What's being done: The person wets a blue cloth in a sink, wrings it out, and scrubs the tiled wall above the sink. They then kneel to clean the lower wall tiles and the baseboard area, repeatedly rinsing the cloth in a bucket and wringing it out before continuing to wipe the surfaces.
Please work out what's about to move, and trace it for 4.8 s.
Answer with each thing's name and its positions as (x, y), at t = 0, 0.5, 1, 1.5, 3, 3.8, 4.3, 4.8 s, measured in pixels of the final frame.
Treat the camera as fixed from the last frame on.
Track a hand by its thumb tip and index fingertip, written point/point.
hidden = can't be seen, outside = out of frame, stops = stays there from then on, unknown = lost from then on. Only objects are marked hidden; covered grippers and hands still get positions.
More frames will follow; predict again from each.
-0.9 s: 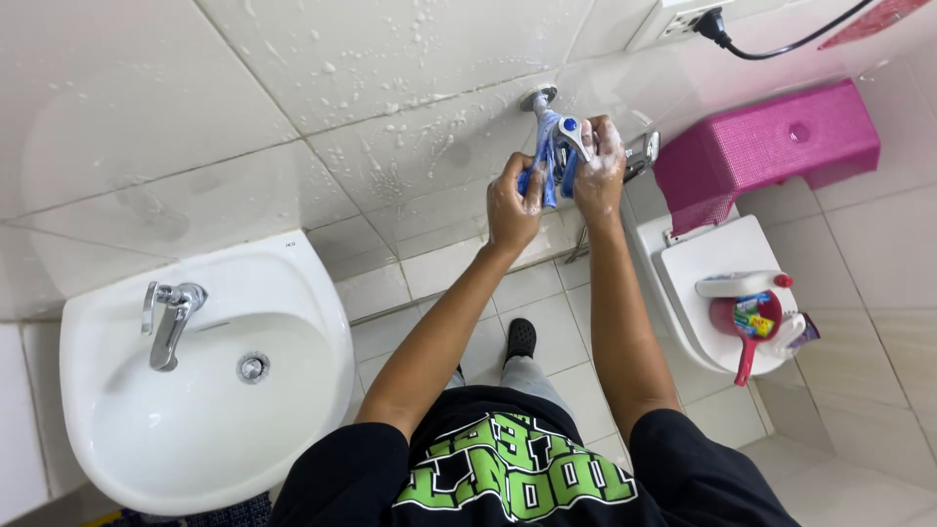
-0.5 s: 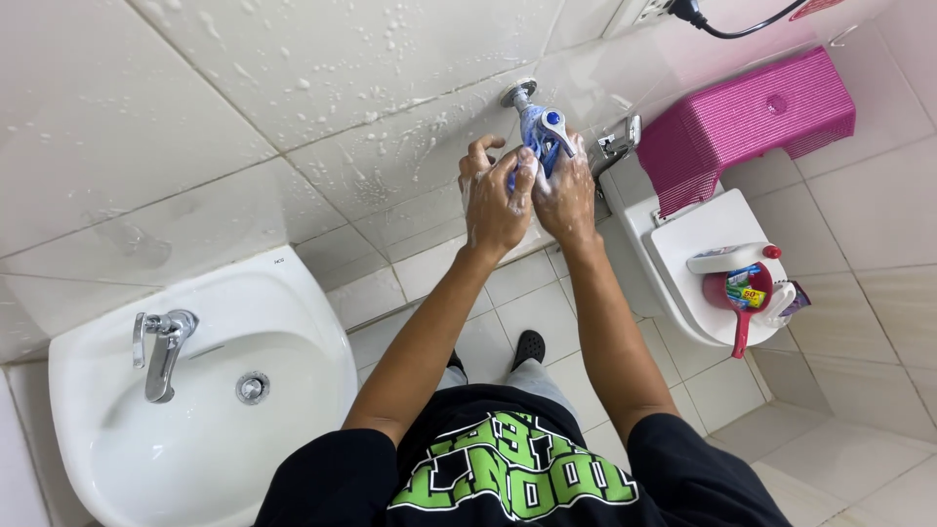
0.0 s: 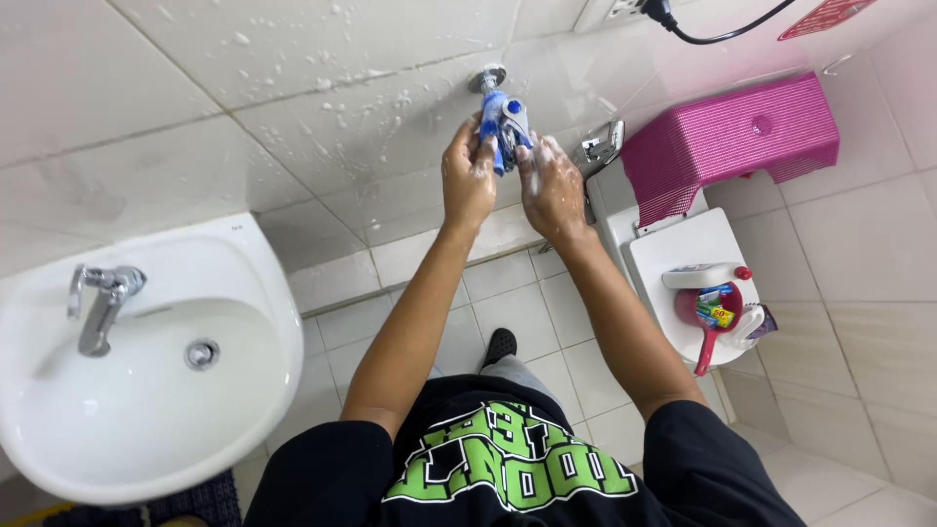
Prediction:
blue striped cloth: (495, 129) (524, 142) (509, 113) (478, 115) (524, 138) (449, 215) (502, 292) (361, 379)
left hand: (493, 135)/(493, 119) (521, 159)/(514, 137) (491, 140)/(495, 94) (455, 155)/(460, 118) (494, 129)/(497, 114) (429, 209)/(429, 191) (494, 297)/(484, 265) (339, 360)/(347, 350)
right hand: (524, 146)/(530, 136) (557, 131)/(547, 144) (522, 134)/(511, 137) (515, 88)/(501, 94) (579, 136)/(503, 142) (475, 208)/(485, 204) (509, 268)/(505, 274) (350, 357)/(318, 355)

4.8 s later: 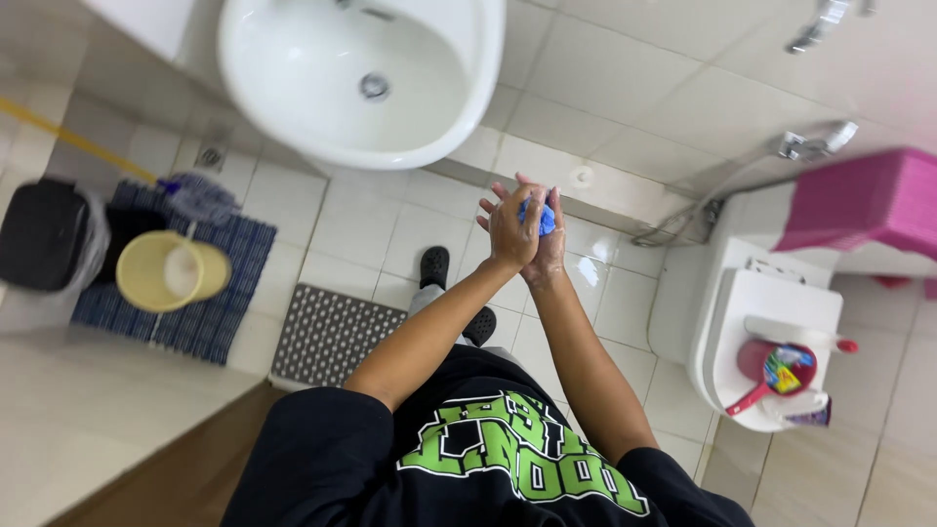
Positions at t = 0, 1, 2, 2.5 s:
blue striped cloth: (542, 218) outside (545, 299) (644, 316)
left hand: (538, 189)/(541, 189) outside (531, 288)/(524, 267) (612, 301)/(625, 282)
right hand: (556, 189)/(521, 174) outside (578, 305)/(583, 303) (686, 335)/(702, 326)

